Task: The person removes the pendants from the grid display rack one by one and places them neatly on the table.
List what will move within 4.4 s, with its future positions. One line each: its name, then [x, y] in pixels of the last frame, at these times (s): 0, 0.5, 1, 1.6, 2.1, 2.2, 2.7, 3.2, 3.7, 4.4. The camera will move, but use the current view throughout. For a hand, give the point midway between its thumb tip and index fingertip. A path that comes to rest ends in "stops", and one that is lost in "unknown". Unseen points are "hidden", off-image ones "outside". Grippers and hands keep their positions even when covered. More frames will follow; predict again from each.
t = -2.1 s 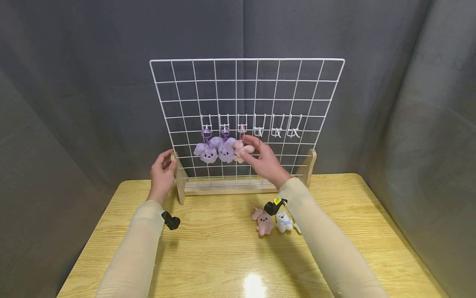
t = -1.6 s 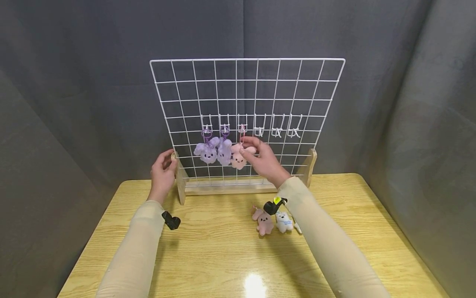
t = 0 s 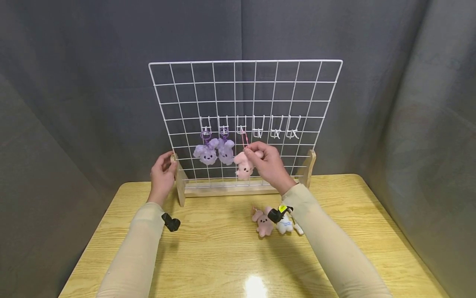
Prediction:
pink plush bunny pendant: [245, 166] [245, 167] [241, 181] [241, 195] [241, 203] [241, 205] [241, 215] [243, 224] stops
right hand: [245, 152] [244, 152] [239, 164] [236, 177] [236, 185] [236, 187] [236, 197] [237, 205] stops

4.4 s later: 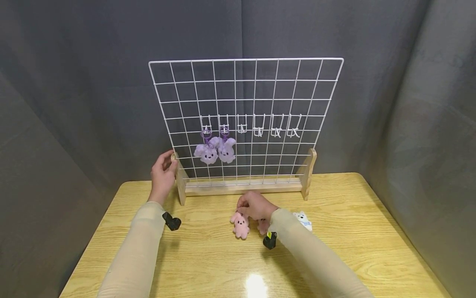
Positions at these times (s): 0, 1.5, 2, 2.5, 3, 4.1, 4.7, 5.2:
purple plush bunny pendant: [227, 150] [227, 150] [227, 150] [225, 150] [225, 152] [224, 155] [225, 162] [224, 165]
right hand: [239, 207] [235, 155] [232, 145] [228, 143] [227, 142] [224, 145] stops

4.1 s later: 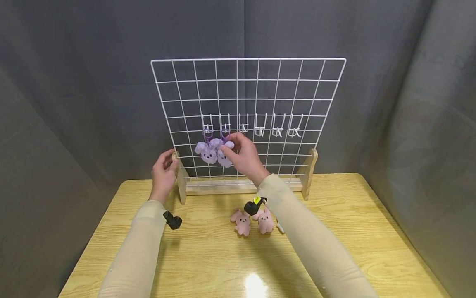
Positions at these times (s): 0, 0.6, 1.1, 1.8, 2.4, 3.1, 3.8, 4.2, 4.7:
purple plush bunny pendant: [225, 154] [226, 162] [225, 164] [222, 184] [220, 201] [219, 215] [220, 222] stops
right hand: [225, 145] [228, 144] [228, 145] [223, 166] [220, 182] [219, 195] [218, 203] [219, 206] [222, 207]

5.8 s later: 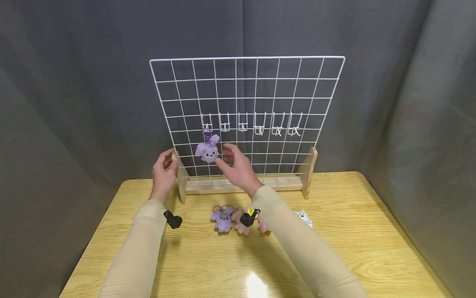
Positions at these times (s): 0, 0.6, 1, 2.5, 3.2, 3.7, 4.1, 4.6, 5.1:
purple plush bunny pendant: [208, 151] [206, 151] [206, 151] [203, 155] [202, 157] [207, 161] [206, 161] [198, 161] [195, 180]
right hand: [222, 152] [215, 142] [213, 143] [207, 144] [208, 144] [208, 145] [209, 144] [207, 144] [202, 161]

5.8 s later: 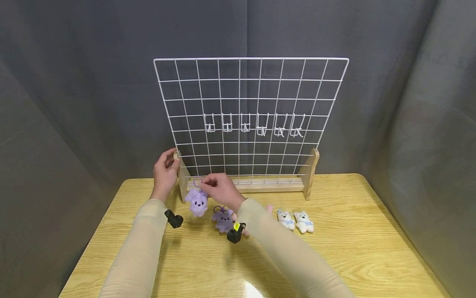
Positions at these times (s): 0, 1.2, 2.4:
purple plush bunny pendant: [197, 202] [199, 226] [201, 223]
right hand: [203, 185] [203, 207] [211, 200]

